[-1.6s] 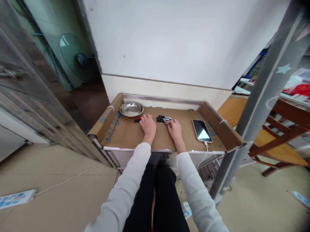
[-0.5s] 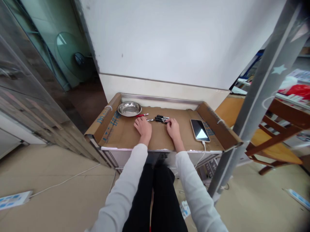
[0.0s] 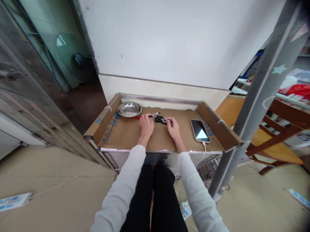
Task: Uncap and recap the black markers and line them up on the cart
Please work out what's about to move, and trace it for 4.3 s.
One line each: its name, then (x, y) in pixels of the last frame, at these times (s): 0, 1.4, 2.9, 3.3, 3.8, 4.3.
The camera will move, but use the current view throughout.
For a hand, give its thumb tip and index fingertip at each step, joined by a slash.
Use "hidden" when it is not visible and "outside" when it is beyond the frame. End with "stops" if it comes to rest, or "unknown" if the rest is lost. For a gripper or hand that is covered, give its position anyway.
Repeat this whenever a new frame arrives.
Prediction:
black marker: (154, 115) (164, 120) (162, 123) stops
left hand: (150, 119)/(151, 116) (163, 122)/(164, 118) (157, 124)/(158, 122) (153, 124)/(151, 122) (153, 123)/(155, 122) (157, 129)/(160, 127)
right hand: (169, 121)/(166, 120) (170, 121)/(168, 120) (165, 126)/(164, 123) (167, 127)/(164, 124) stops

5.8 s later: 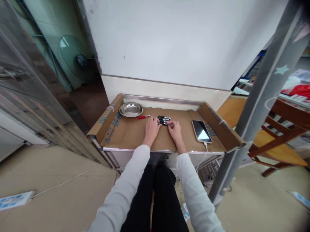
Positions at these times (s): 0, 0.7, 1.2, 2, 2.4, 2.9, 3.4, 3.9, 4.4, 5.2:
red marker: (144, 117) (143, 117) (146, 120) (166, 123) (168, 122) (164, 121) (166, 126) stops
left hand: (160, 124)/(158, 122) (150, 123)/(146, 116) (149, 122)/(147, 121) (167, 124)/(165, 117) (166, 126)/(169, 117) (162, 120)/(162, 118) (162, 128)/(165, 127) (159, 127)/(161, 127) (159, 127)/(162, 125) (161, 128)/(161, 126)
right hand: (170, 126)/(167, 124) (162, 127)/(161, 127) (166, 125)/(163, 125) (172, 121)/(170, 123) (174, 120)/(172, 122) (174, 120)/(172, 122) (177, 121)/(176, 121) (168, 125)/(169, 121) (170, 127)/(167, 123) (170, 129)/(166, 126)

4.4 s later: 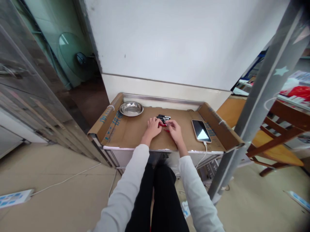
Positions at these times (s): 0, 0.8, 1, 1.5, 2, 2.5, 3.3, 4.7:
left hand: (159, 126)/(162, 125) (161, 127)/(161, 125) (159, 124)/(159, 122) (151, 123)/(151, 122) (152, 123)/(152, 121) (159, 125)/(161, 126) (161, 127)/(161, 127) (164, 123)/(166, 123)

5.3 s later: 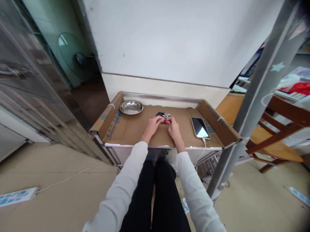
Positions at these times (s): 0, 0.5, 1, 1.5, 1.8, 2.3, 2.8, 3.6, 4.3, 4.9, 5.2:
red marker: (165, 121) (164, 120) (164, 122) (165, 124) (163, 122) (156, 117) (147, 117) (143, 117) stops
red marker cap: (168, 122) (169, 121) (170, 121) (173, 121) (174, 121) hidden hidden hidden hidden hidden hidden
left hand: (164, 120)/(165, 121) (165, 121)/(165, 120) (164, 124)/(165, 122) (166, 125)/(164, 122) (164, 124)/(163, 122) (161, 119)/(162, 116) (147, 118)/(149, 118) (160, 123)/(161, 121) (161, 122)/(161, 122) stops
right hand: (169, 121)/(167, 121) (166, 123)/(163, 123) (171, 121)/(169, 121) (174, 122)/(171, 122) (175, 122)/(172, 122) (167, 124)/(169, 111) (170, 124)/(167, 123) (168, 124)/(168, 123) (168, 124)/(168, 124) (170, 123)/(168, 123) (171, 122)/(169, 123)

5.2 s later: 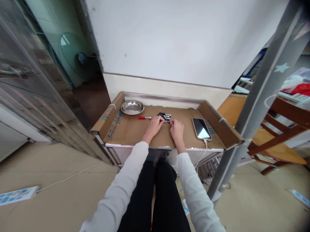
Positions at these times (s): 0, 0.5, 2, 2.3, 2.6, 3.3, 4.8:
black marker: (165, 121) (164, 120) (159, 117) (148, 119) (145, 119) stops
left hand: (163, 122)/(164, 122) (164, 121)/(165, 122) (159, 118)/(159, 116) (149, 120)/(150, 119) (146, 121)/(148, 119) (160, 119)/(162, 118) (161, 121)/(164, 114)
right hand: (172, 123)/(170, 123) (168, 123)/(165, 121) (167, 126)/(169, 111) (170, 125)/(168, 120) (170, 124)/(168, 121) stops

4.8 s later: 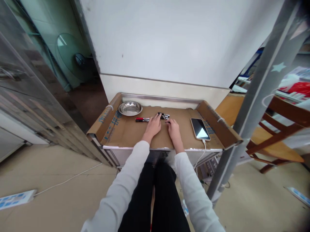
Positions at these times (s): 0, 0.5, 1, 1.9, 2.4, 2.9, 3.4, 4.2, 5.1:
black marker: (163, 118) (161, 123) (162, 122) (147, 121) (142, 122) stops
left hand: (160, 122)/(163, 115) (164, 123)/(163, 123) (162, 123)/(163, 122) (149, 123)/(149, 121) (153, 122)/(155, 118) (160, 119)/(160, 119) (164, 120)/(166, 120) (163, 122)/(169, 116) (163, 122)/(164, 119)

